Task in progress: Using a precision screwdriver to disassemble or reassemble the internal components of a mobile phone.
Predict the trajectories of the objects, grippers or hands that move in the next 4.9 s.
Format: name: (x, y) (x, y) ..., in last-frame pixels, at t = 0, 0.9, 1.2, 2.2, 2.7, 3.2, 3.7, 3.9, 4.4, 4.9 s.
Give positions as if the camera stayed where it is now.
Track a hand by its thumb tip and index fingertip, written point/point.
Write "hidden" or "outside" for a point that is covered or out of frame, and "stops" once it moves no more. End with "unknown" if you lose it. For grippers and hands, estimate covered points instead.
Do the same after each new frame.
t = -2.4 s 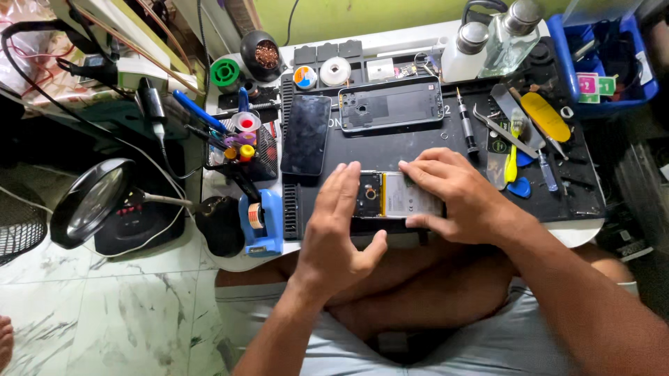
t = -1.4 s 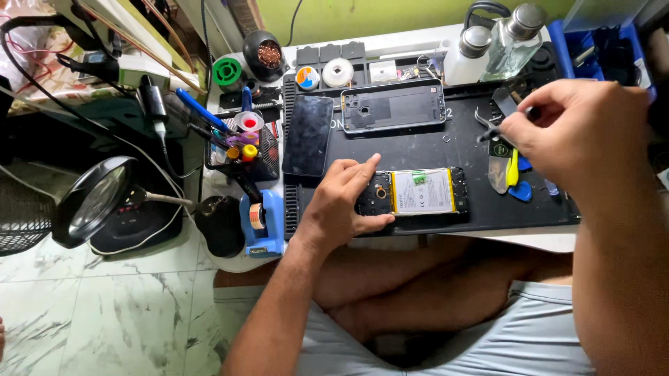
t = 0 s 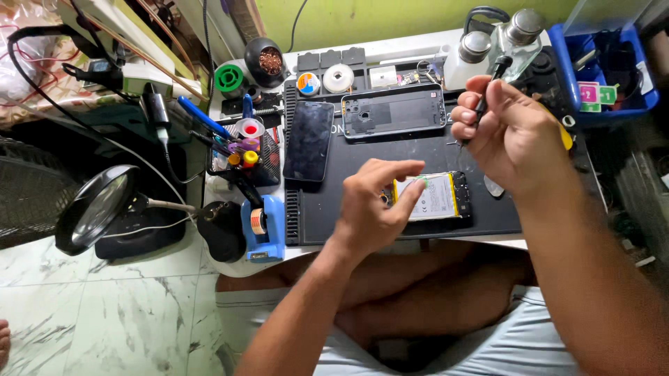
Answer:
black precision screwdriver: (484, 100) (383, 119) (354, 117) (322, 153) (326, 151) (396, 159) (403, 150) (404, 150) (402, 156) (387, 163)
left hand: (421, 182)/(421, 163) (412, 137)/(403, 120) (392, 134)/(380, 118) (351, 163)/(338, 146) (356, 161)/(342, 142) (383, 173)/(379, 148) (381, 209)/(376, 160) (384, 209)/(380, 175) stops
right hand: (490, 83)/(471, 90) (408, 151)/(403, 165) (422, 141)/(420, 152) (462, 90)/(445, 82) (463, 90)/(462, 91) (384, 160)/(382, 153) (396, 148)/(398, 147) (396, 151)/(397, 149) (392, 170)/(391, 144) (385, 162)/(387, 159)

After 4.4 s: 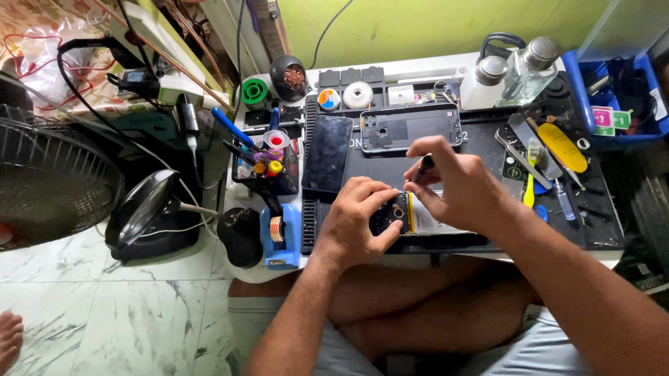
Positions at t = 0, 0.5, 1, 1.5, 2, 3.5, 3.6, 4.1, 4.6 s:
black precision screwdriver: (420, 173) (406, 179) (412, 177) (414, 173) (436, 162) (503, 148) (503, 149) (519, 135) (462, 120)
phone back cover: (411, 129) (411, 129) (411, 129) (411, 129) (411, 129) (409, 158) stops
left hand: (400, 224)/(398, 193) (399, 222)/(395, 194) (410, 201)/(403, 190) (408, 196)/(403, 193) (405, 191)/(403, 191) (382, 157)/(402, 136) (380, 162)/(395, 143) (389, 175)/(392, 180) (392, 175)/(391, 177)
right hand: (410, 186)/(411, 161) (404, 178)/(406, 175) (400, 181)/(405, 164) (404, 184)/(404, 164) (427, 168)/(433, 147) (497, 140)/(507, 108) (490, 140)/(506, 108) (485, 127)/(505, 96) (457, 141)/(452, 110)

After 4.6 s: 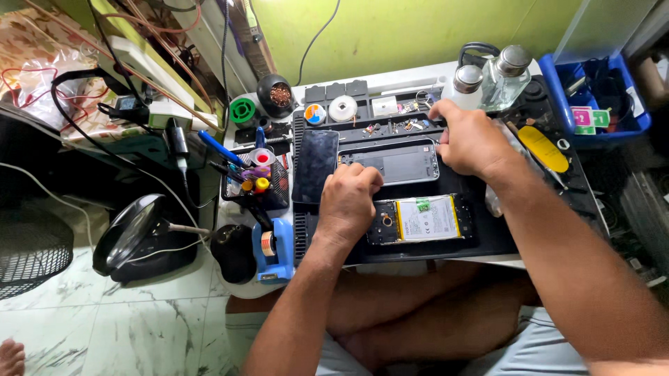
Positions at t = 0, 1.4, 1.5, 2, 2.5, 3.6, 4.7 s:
black precision screwdriver: (443, 127) (408, 180) (408, 184) (402, 183) (388, 190) (454, 161) (397, 204)
left hand: (379, 185)/(377, 187) (379, 211)/(383, 206) (378, 209)/(383, 205) (378, 209)/(384, 204) (398, 210)/(390, 201) (396, 189)/(395, 190) (393, 224)/(390, 215)
right hand: (440, 148)/(433, 119) (398, 182)/(401, 177) (397, 185)/(401, 181) (395, 190)/(390, 168) (390, 195)/(390, 186) (435, 165)/(448, 148) (398, 211)/(394, 205)

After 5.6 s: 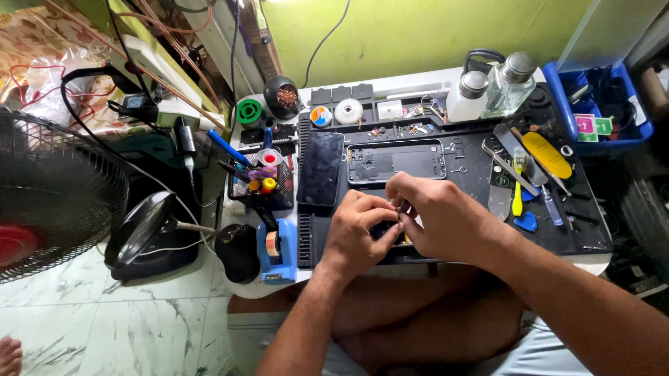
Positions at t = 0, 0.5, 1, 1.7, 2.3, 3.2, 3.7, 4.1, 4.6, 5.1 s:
black precision screwdriver: (401, 205) (460, 176) (429, 209) (424, 216) (395, 232) (405, 222) (442, 207) (429, 221) (479, 185) (439, 186)
left hand: (400, 226)/(398, 220) (401, 207)/(397, 208) (382, 164)/(392, 157) (382, 229)/(382, 225) (401, 246)/(392, 236) (402, 246)/(395, 238) (402, 249)/(399, 235) (400, 254)/(397, 236) (402, 180)/(402, 180) (361, 205)/(367, 188)
right hand: (398, 215)/(395, 195) (435, 182)/(453, 166) (414, 213)/(423, 195) (408, 225)/(413, 204) (396, 239)/(394, 231) (400, 233)/(399, 219) (428, 214)/(437, 194) (414, 229)/(417, 210) (451, 186)/(479, 170) (422, 190)/(436, 168)

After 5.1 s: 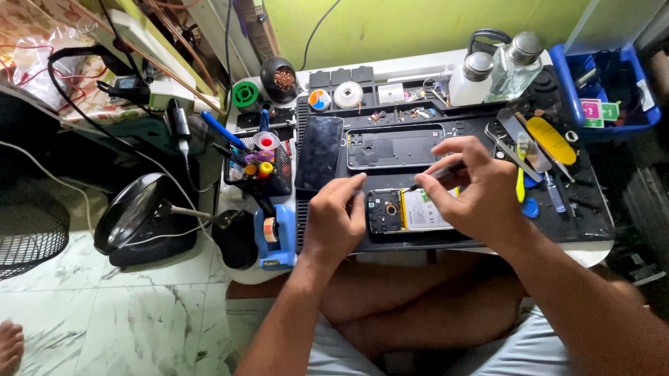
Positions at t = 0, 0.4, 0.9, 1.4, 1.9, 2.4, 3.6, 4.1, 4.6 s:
black precision screwdriver: (441, 172) (396, 171) (378, 173) (375, 179) (374, 170) (371, 168) (397, 166) (448, 138) (418, 175)
left hand: (360, 193)/(367, 175) (365, 204)/(365, 184) (366, 203)/(369, 186) (366, 202)/(368, 188) (368, 202)/(368, 190) (370, 200)/(369, 193) (361, 184)/(366, 180) (387, 163)/(387, 163) (355, 188)/(366, 173)
right hand: (424, 177)/(438, 153) (384, 175)/(385, 154) (374, 180)/(370, 169) (377, 182)/(372, 168) (368, 184)/(373, 170) (363, 179)/(367, 161) (385, 172)/(391, 153) (424, 138)/(449, 123) (401, 178)/(412, 157)

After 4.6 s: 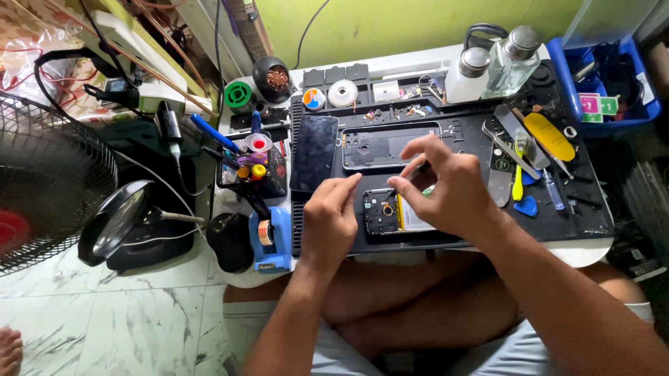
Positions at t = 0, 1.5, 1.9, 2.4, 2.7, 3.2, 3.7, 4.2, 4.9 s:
black precision screwdriver: (414, 173) (367, 183) (377, 180) (445, 150) (438, 163) (387, 177) (377, 180) (363, 181) (366, 178)
left hand: (351, 188)/(361, 172) (372, 205)/(370, 200) (373, 207)/(371, 203) (380, 185)/(379, 184) (378, 149)/(383, 146) (354, 196)/(357, 187) (361, 198)/(365, 191) (360, 202)/(362, 198) (364, 203)/(364, 199)
right hand: (396, 177)/(407, 156) (368, 194)/(366, 179) (367, 197)/(367, 174) (422, 157)/(439, 138) (421, 163)/(437, 143) (375, 183)/(375, 164) (369, 190)/(363, 170) (358, 192)/(357, 179) (356, 190)/(355, 170)

